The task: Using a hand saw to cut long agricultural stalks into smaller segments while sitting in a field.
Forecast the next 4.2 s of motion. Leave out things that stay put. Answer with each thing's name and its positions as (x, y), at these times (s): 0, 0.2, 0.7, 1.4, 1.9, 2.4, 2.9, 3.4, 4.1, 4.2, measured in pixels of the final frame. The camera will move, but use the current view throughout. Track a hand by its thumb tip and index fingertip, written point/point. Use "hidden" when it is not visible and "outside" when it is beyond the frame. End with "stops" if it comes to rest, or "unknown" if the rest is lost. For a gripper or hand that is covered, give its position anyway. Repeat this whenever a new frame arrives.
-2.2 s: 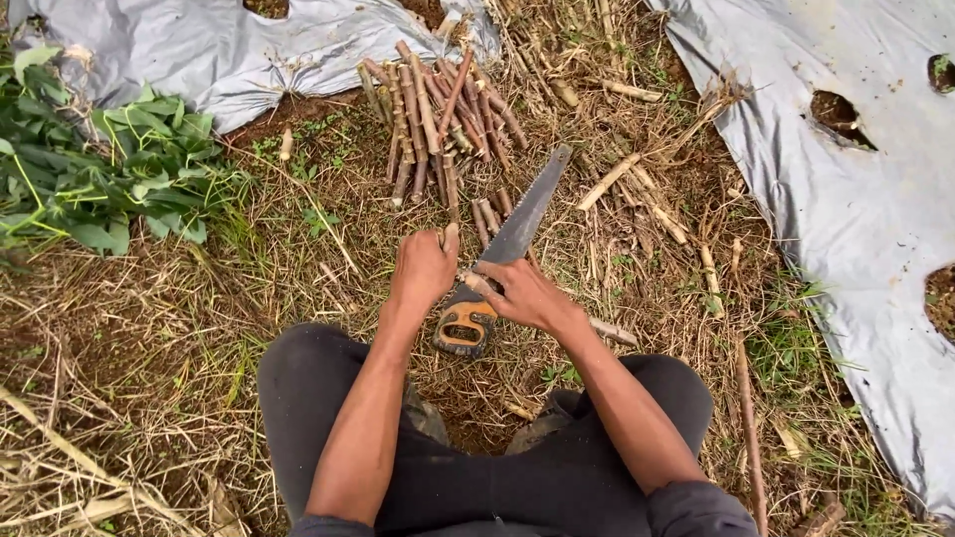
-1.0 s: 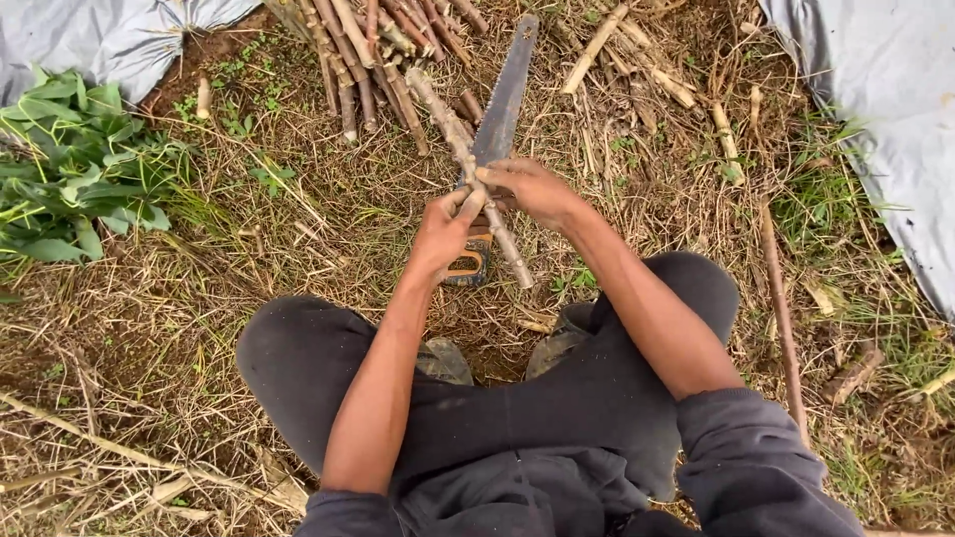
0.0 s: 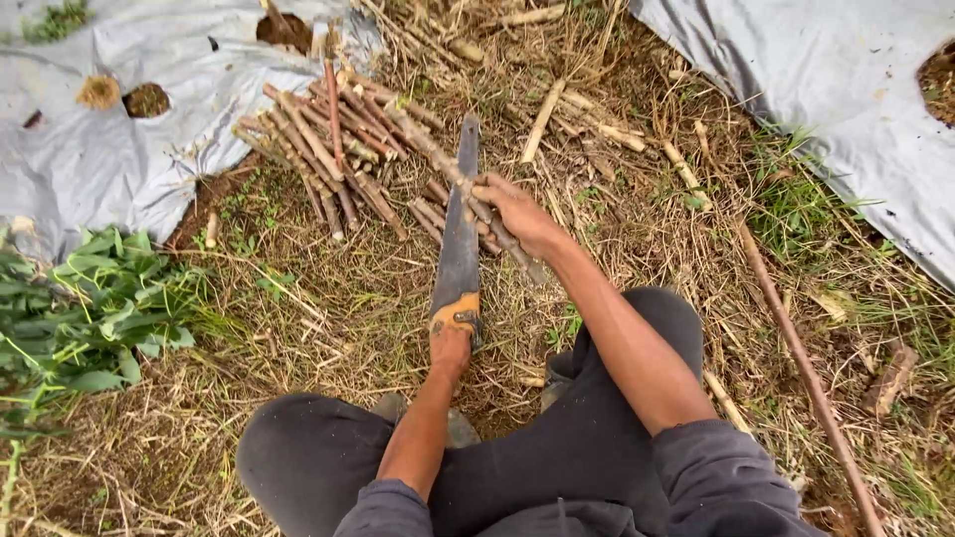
hand saw with orange and black handle: (460, 251) (463, 260) (400, 233) (412, 265) (460, 300) (470, 286) (467, 284) (462, 288) (470, 295) (469, 295)
knobby grey-brown stalk: (466, 186) (463, 180) (515, 194) (495, 243) (492, 246) (493, 240) (486, 237) (485, 242) (490, 239) (490, 236)
left hand: (464, 344)/(463, 342) (496, 372)/(482, 340) (394, 302)/(387, 310) (449, 360)/(444, 374) (475, 398)/(472, 412) (480, 400)/(477, 407) (482, 396)/(478, 408) (476, 394)/(473, 410) (477, 410)/(475, 417) (476, 410)/(477, 419)
right hand: (477, 185)/(463, 184) (484, 184)/(470, 188) (518, 192)/(509, 193) (481, 236)/(489, 246) (484, 242)/(504, 258) (495, 240)/(499, 250) (482, 243)/(486, 229) (476, 238)/(491, 244) (484, 228)/(497, 237) (486, 227)/(496, 237)

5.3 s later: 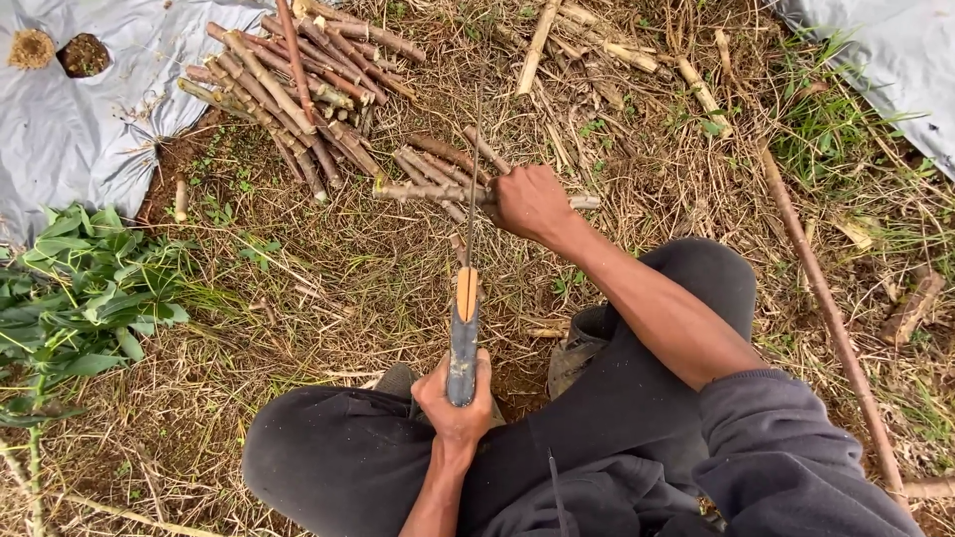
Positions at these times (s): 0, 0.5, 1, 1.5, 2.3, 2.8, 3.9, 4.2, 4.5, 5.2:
hand saw with orange and black handle: (470, 243) (472, 235) (450, 233) (450, 236) (456, 250) (433, 235) (440, 233) (453, 251) (440, 236) (452, 249)
knobby grey-brown stalk: (486, 195) (484, 207) (470, 202) (471, 201) (482, 198) (474, 200) (468, 227) (489, 179) (468, 221) (488, 179)
left hand: (483, 354)/(485, 367) (483, 347)/(483, 361) (466, 342)/(470, 362) (468, 344)/(471, 367) (471, 366)/(473, 369) (456, 354)/(455, 385) (460, 349)/(459, 371) (467, 361)/(467, 392) (456, 351)/(456, 374) (468, 367)/(466, 379)
right hand: (499, 188)/(513, 202) (499, 212)/(509, 211) (463, 207)/(468, 184) (475, 207)/(488, 199) (469, 199)/(500, 201) (477, 204)/(495, 204) (470, 229)/(492, 229) (491, 183)/(509, 185) (469, 220)/(491, 221) (488, 180)/(516, 190)

